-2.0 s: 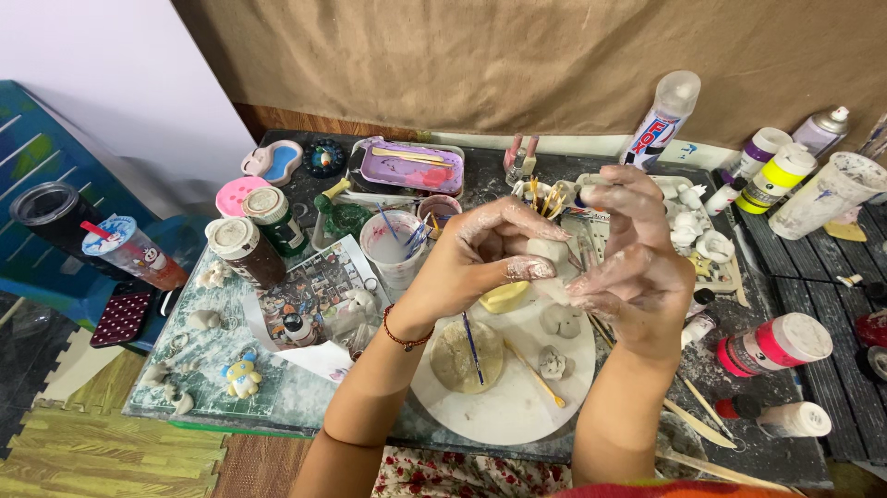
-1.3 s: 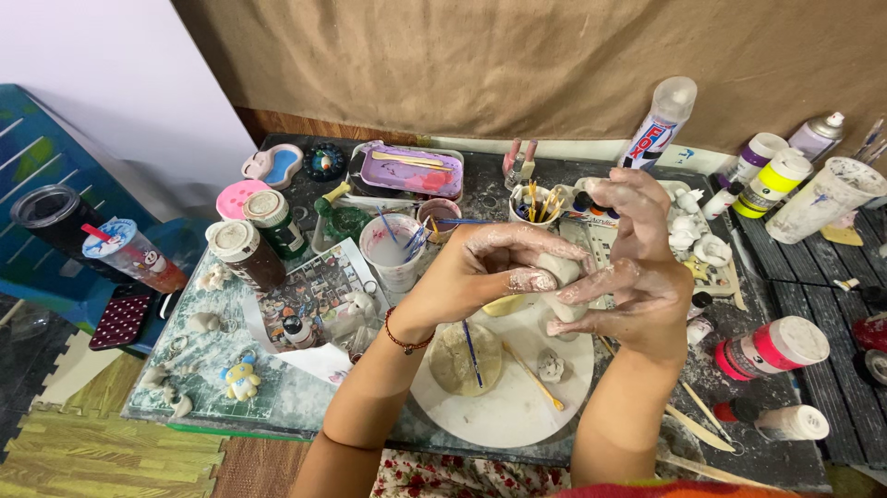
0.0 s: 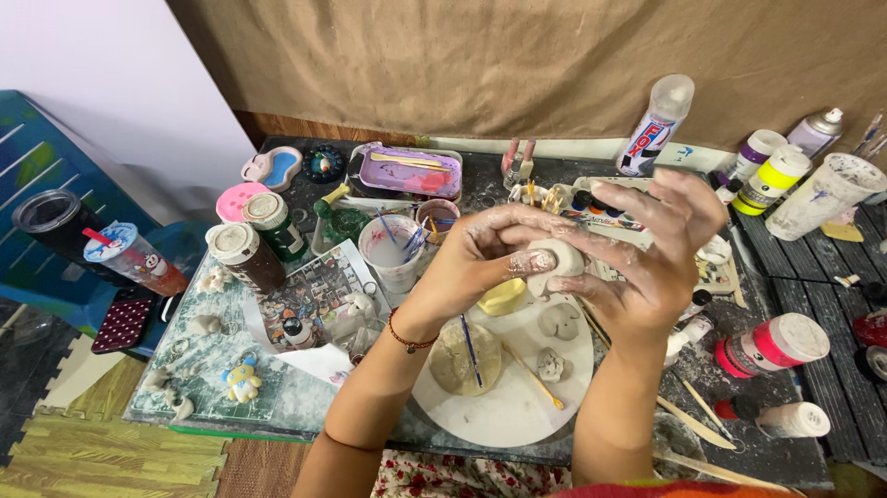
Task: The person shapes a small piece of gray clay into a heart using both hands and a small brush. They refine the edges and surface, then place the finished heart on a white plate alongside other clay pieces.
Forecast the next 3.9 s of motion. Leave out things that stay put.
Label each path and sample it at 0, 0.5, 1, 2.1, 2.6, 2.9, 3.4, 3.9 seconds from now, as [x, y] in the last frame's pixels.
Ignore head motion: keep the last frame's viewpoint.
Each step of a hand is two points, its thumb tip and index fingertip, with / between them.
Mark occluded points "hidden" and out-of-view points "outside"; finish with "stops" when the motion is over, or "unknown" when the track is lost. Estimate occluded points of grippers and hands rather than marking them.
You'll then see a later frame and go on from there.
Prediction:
gray clay heart: [557, 266] [560, 273] [560, 280] [558, 233] [566, 250] [575, 249] stops
left hand: [545, 259]/[561, 226] [553, 263]/[576, 243] [554, 268]/[575, 250] [549, 261]/[555, 231] [543, 281]/[548, 242] [554, 271]/[561, 251] [555, 271]/[573, 246] [555, 256]/[583, 251]
right hand: [549, 289]/[562, 230] [557, 300]/[578, 252] [554, 301]/[583, 271] [600, 252]/[599, 202] [588, 289]/[592, 251] [605, 285]/[628, 251] [622, 296]/[627, 261] [583, 310]/[597, 271]

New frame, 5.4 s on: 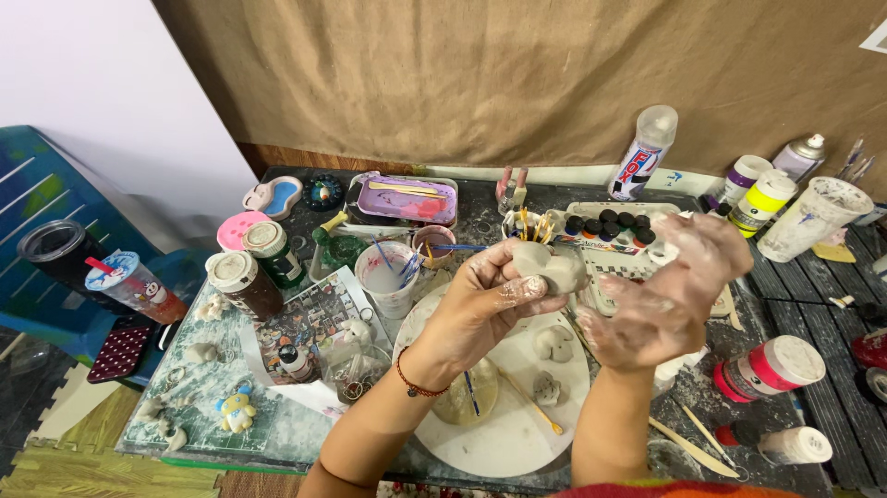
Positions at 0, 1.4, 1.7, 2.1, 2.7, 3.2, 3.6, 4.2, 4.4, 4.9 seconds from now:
gray clay heart: [549, 268] [539, 251] [541, 241] [530, 240] [524, 226] [511, 226] [518, 231] [530, 238] [537, 246] [547, 259]
left hand: [536, 282]/[543, 260] [541, 284]/[534, 217] [507, 255]/[532, 218] [487, 246]/[525, 213] [482, 244]/[513, 209] [468, 240]/[504, 204] [474, 242]/[512, 211] [499, 259]/[512, 207] [503, 257]/[524, 217] [517, 265]/[542, 235]
right hand: [579, 315]/[599, 285] [575, 294]/[569, 231] [552, 319]/[545, 243] [545, 310]/[544, 226] [505, 301]/[508, 233] [534, 297]/[531, 226] [514, 315]/[505, 252] [508, 291]/[570, 222] [503, 282]/[555, 211] [536, 292]/[548, 242]

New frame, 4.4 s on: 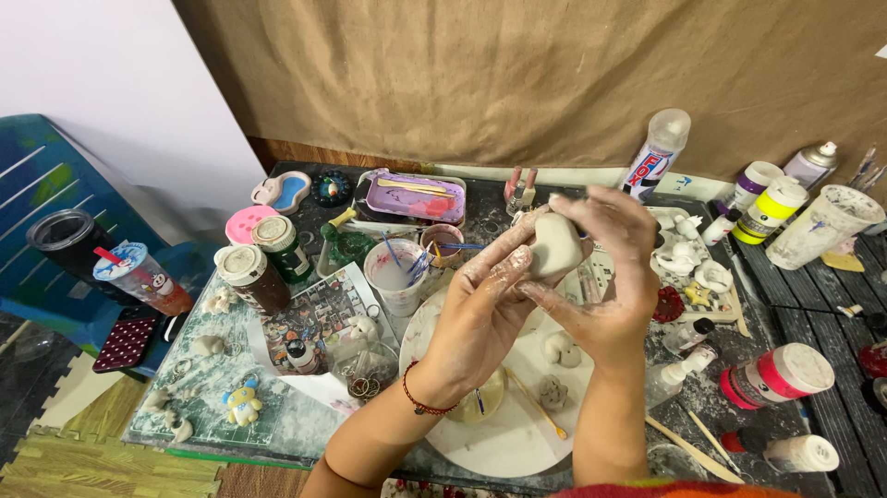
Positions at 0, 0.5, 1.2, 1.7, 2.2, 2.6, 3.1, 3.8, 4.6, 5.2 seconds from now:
gray clay heart: [554, 245] [564, 259] [573, 275] [568, 265] [568, 273] [569, 267] [561, 263] [562, 260] [561, 265] [558, 274]
left hand: [519, 256]/[540, 215] [532, 263]/[558, 234] [543, 271]/[578, 247] [535, 266]/[575, 240] [539, 270]/[578, 245] [543, 265]/[584, 240] [536, 258]/[575, 234] [535, 259]/[572, 229] [555, 293]/[528, 196] [551, 288]/[551, 244]
right hand: [518, 281]/[575, 210] [553, 293]/[567, 242] [535, 304]/[576, 243] [538, 311]/[552, 285] [566, 336]/[609, 296] [553, 311]/[577, 286] [539, 297]/[575, 271] [549, 310]/[605, 244] [644, 277]/[640, 223] [557, 281]/[576, 221]

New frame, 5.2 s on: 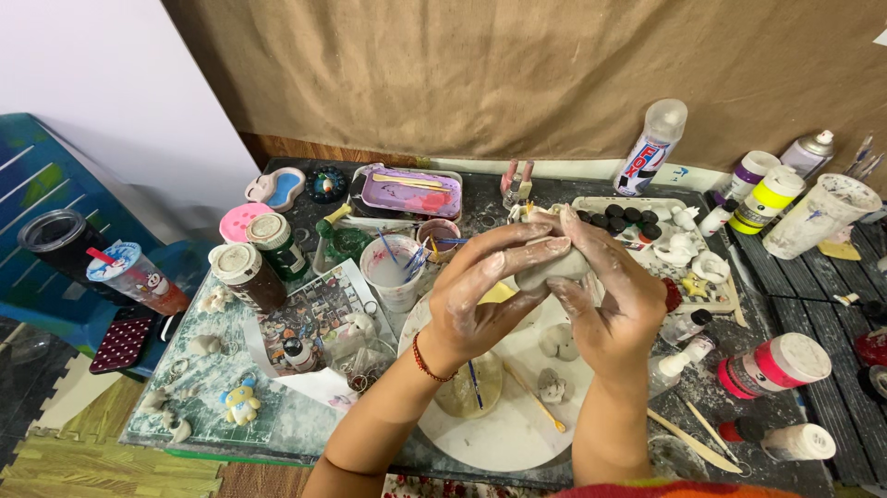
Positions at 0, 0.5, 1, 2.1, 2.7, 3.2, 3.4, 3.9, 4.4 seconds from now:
gray clay heart: [553, 270] [554, 282] [528, 265] [535, 282] stops
left hand: [546, 285]/[545, 240] [549, 299]/[540, 292] [541, 283]/[479, 199] [544, 285]/[479, 236] [554, 298]/[514, 212] [542, 300]/[542, 222] [543, 297]/[553, 242] [542, 298]/[547, 237] [543, 298]/[549, 229]
right hand: [552, 277]/[571, 217] [563, 286]/[570, 235] [637, 282]/[625, 224] [538, 288]/[572, 267] [611, 259]/[577, 239] [594, 313]/[576, 267] [582, 317]/[571, 282] [643, 337]/[577, 284] [648, 284]/[599, 237]

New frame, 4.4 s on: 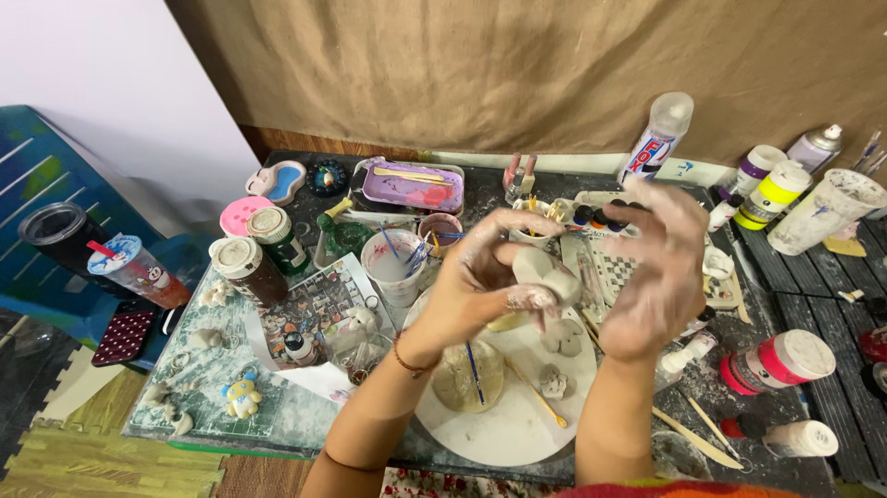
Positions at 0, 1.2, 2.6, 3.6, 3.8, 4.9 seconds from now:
gray clay heart: [545, 275] [402, 185] [519, 286] [507, 270] [509, 269] [518, 266]
left hand: [547, 294]/[554, 224] [410, 200]/[400, 169] [512, 304]/[518, 243] [510, 295]/[500, 225] [511, 291]/[501, 220] [520, 292]/[513, 212]
right hand: [655, 280]/[605, 232] [432, 231]/[438, 226] [539, 289]/[551, 282] [590, 374]/[534, 272] [589, 361]/[537, 264] [577, 318]/[561, 232]

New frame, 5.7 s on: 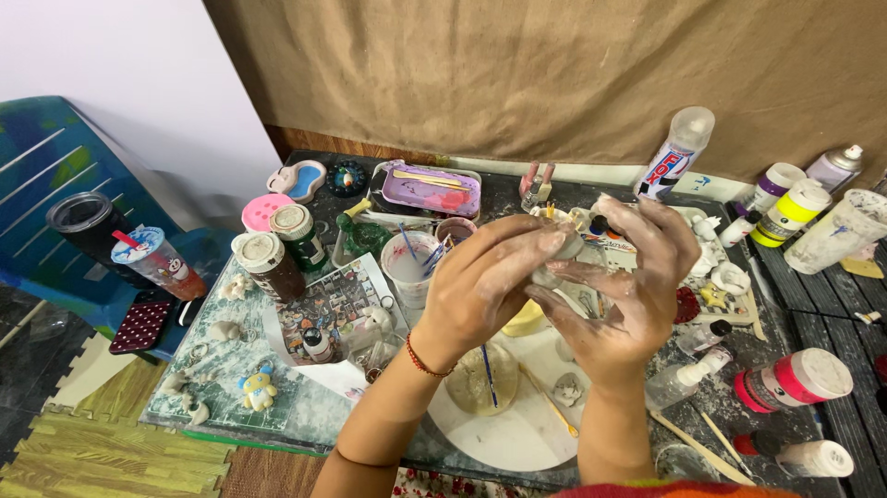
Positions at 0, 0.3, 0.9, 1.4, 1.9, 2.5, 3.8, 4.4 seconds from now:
gray clay heart: [557, 259] [556, 264] [563, 274] [582, 262] [583, 275] [596, 293] [521, 217] [357, 172]
left hand: [539, 268]/[557, 232] [550, 264]/[544, 247] [549, 278]/[536, 253] [551, 277]/[547, 187] [566, 282]/[578, 196] [581, 310]/[598, 208] [481, 204]/[530, 168] [329, 166]/[344, 130]
right hand: [525, 290]/[559, 265] [547, 296]/[570, 267] [524, 292]/[587, 263] [552, 303]/[578, 294] [567, 325]/[597, 301] [634, 295]/[635, 296] [526, 265]/[532, 194] [417, 262]/[428, 258]

